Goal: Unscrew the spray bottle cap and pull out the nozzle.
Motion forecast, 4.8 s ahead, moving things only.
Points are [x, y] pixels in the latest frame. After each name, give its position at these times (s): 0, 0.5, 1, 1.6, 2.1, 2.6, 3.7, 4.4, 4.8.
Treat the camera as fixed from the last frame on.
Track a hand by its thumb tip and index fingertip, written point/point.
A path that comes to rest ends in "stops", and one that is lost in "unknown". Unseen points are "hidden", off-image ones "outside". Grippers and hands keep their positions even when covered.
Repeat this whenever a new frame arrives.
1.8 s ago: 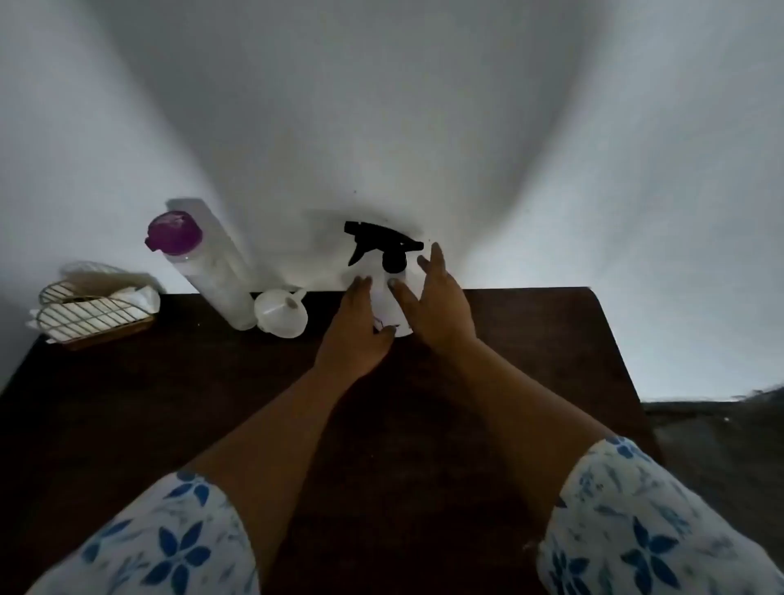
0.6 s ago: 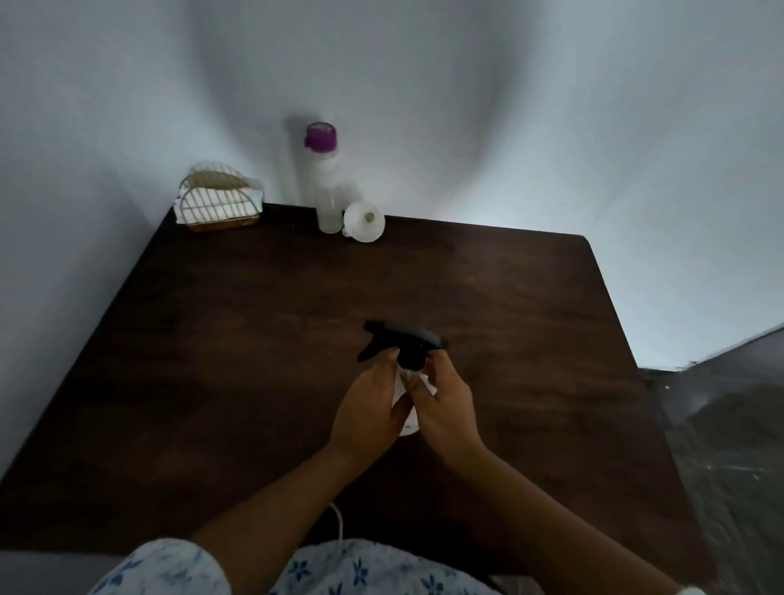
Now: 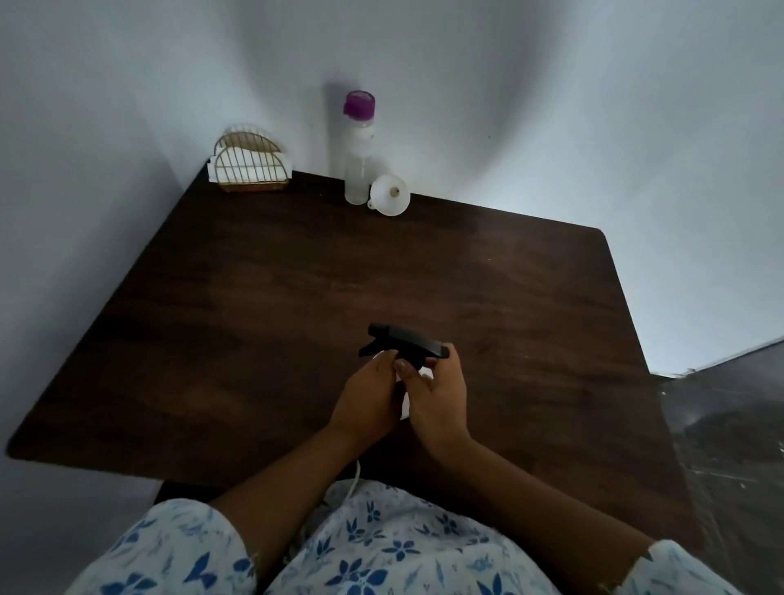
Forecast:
white spray bottle body: [407, 400] [411, 393] [405, 396] [404, 398] [401, 399] [399, 398] [402, 389] [405, 385] [405, 384]
black spray nozzle with tube: [408, 343] [405, 354] [405, 350] [405, 351] [405, 354] [404, 356] [430, 348] [546, 300] [593, 276]
right hand: [400, 360]/[411, 347] [391, 376]/[400, 341] [391, 372]/[398, 334] [400, 372]/[403, 343] [395, 369]/[406, 351] [388, 370]/[402, 343] [415, 362]/[420, 328] [502, 309]/[510, 278] [537, 286]/[544, 261]

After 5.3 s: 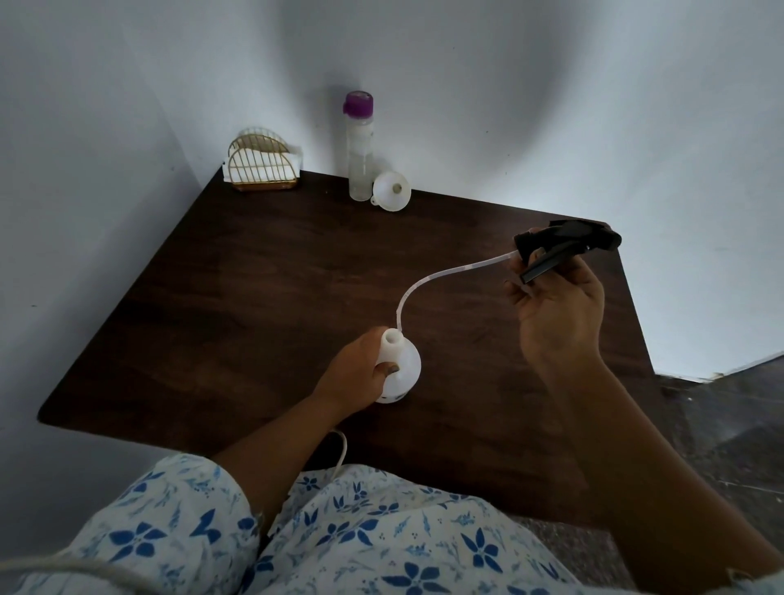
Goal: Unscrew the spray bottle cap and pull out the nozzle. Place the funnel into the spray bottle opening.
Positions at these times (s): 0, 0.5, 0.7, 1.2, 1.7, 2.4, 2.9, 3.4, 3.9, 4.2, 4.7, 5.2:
black spray nozzle with tube: [566, 240] [550, 245] [510, 276] [458, 326] [447, 316] hidden hidden [451, 328] stops
white plastic funnel: [391, 190] [391, 190] [391, 190] [391, 190] [391, 190] [391, 190] [398, 193] [404, 216] [389, 244] [395, 286] [396, 296] [392, 315]
left hand: [396, 361]/[391, 328] [396, 362]/[391, 328] [397, 361]/[392, 329] [399, 361]/[394, 332] [362, 352]/[367, 276] [393, 204]/[374, 175] [397, 205]/[384, 170] [396, 233]/[389, 177] [381, 271]/[367, 205] [387, 314]/[373, 256] [385, 322]/[377, 264] [381, 354]/[376, 283]
right hand: [520, 261]/[529, 236] [535, 262]/[528, 267] [507, 291]/[502, 308] [466, 335]/[470, 340] [463, 298]/[484, 306] [390, 225]/[408, 195] [400, 214]/[409, 184] [417, 236]/[417, 197] [414, 262]/[409, 217] [423, 298]/[416, 268] [421, 312]/[416, 283] [414, 339]/[418, 301]

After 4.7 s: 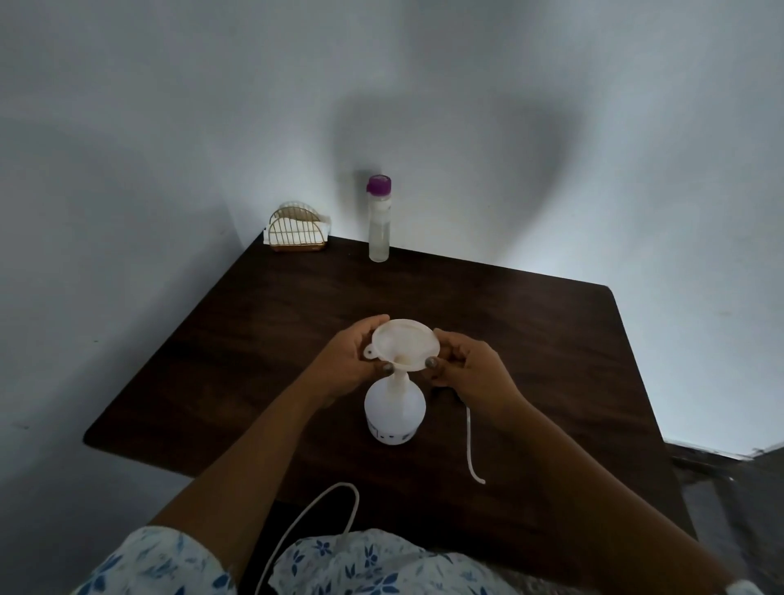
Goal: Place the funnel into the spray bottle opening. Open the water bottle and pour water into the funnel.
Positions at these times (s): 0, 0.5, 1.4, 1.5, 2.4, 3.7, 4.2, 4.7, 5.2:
white plastic funnel: [404, 345] [400, 361] [413, 360] stops
clear water bottle: [380, 227] [380, 227] [380, 227] [380, 227] [386, 228] [360, 378] [435, 453] [437, 456] [429, 452]
purple bottle cap: [379, 185] [379, 185] [379, 185] [379, 185] [384, 203] [363, 258] [486, 392] [478, 376] [480, 378]
left hand: [394, 368]/[389, 318] [389, 396]/[388, 334] [371, 279]/[356, 231] [376, 259]/[358, 213] [394, 229]/[378, 198] [412, 316]/[368, 229] [498, 423]/[460, 346] [506, 436]/[467, 347] [500, 430]/[464, 333]
right hand: [425, 358]/[420, 333] [418, 383]/[423, 350] [383, 265]/[409, 227] [376, 251]/[402, 213] [383, 221]/[391, 184] [334, 305]/[316, 262] [463, 400]/[471, 369] [439, 388]/[446, 334] [461, 392]/[435, 373]

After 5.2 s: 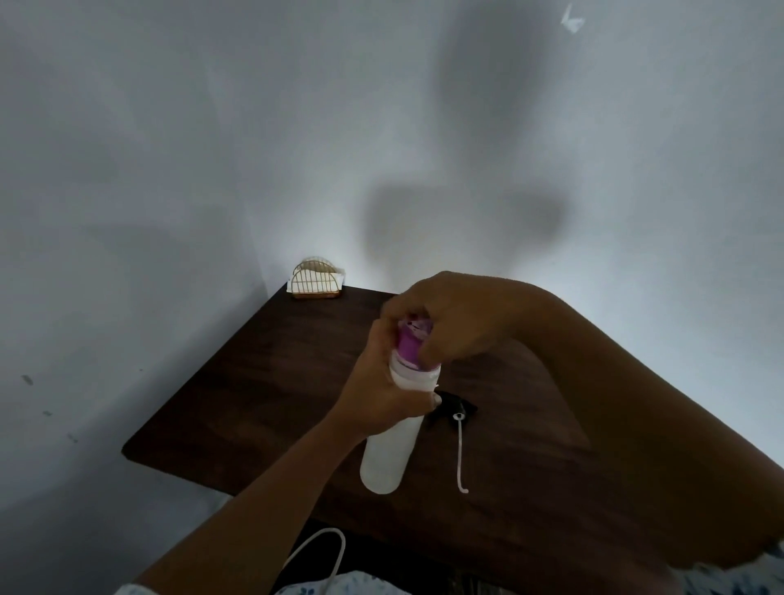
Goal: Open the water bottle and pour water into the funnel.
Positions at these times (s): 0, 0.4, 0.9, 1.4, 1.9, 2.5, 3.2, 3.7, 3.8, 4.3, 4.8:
white plastic funnel: [397, 371] [397, 371] [397, 371] [397, 371] [397, 371] [392, 375] [394, 374] [373, 366] stops
clear water bottle: [396, 427] [394, 421] [395, 404] [422, 380] [467, 387] [455, 373] [452, 374] [450, 375] [447, 375] [442, 391] [445, 398]
purple bottle cap: [414, 340] [411, 332] [426, 293] [455, 346] [496, 344] [476, 343] [466, 339] [475, 343] [472, 344] [502, 429] [482, 464]
left hand: [445, 397]/[418, 324] [442, 396]/[418, 326] [435, 388]/[411, 327] [453, 368]/[428, 317] [454, 367]/[431, 317] [404, 402]/[371, 342] [410, 400]/[378, 340] [453, 373]/[430, 321] [458, 368]/[438, 320] [457, 381]/[437, 336] [461, 390]/[443, 340]
right hand: [405, 355]/[388, 343] [397, 361]/[396, 331] [427, 314]/[396, 304] [425, 407]/[424, 325] [439, 399]/[460, 344] [441, 399]/[455, 351] [446, 388]/[450, 350] [433, 389]/[455, 348] [429, 392]/[448, 348] [487, 444]/[492, 419] [478, 478]/[490, 475]

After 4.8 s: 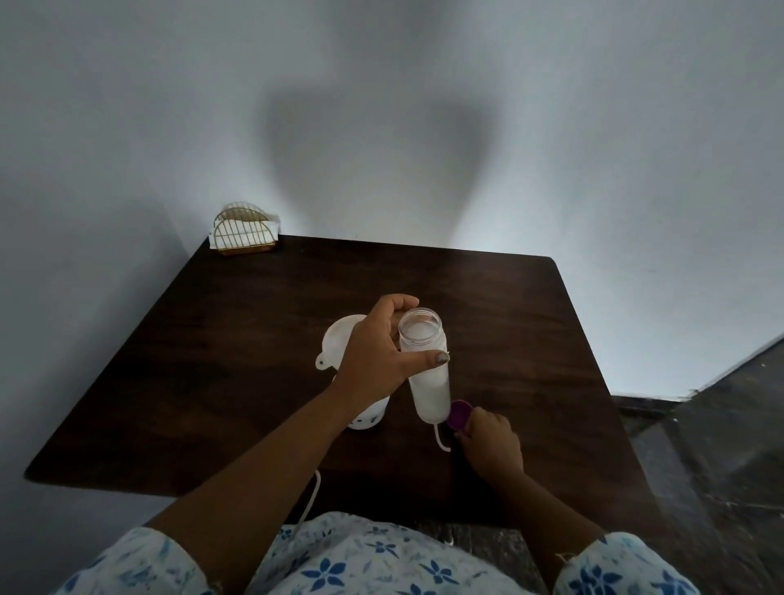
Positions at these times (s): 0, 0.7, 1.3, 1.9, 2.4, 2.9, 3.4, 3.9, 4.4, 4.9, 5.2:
white plastic funnel: [339, 340] [339, 340] [358, 343] stops
clear water bottle: [426, 369] [432, 362] [439, 324] [443, 310] stops
left hand: [444, 358]/[417, 302] [457, 353]/[421, 288] [382, 376]/[337, 303] [376, 372]/[347, 313] stops
right hand: [456, 430]/[467, 424] [412, 377]/[415, 329] [420, 343]/[420, 294] [418, 341]/[414, 292] stops

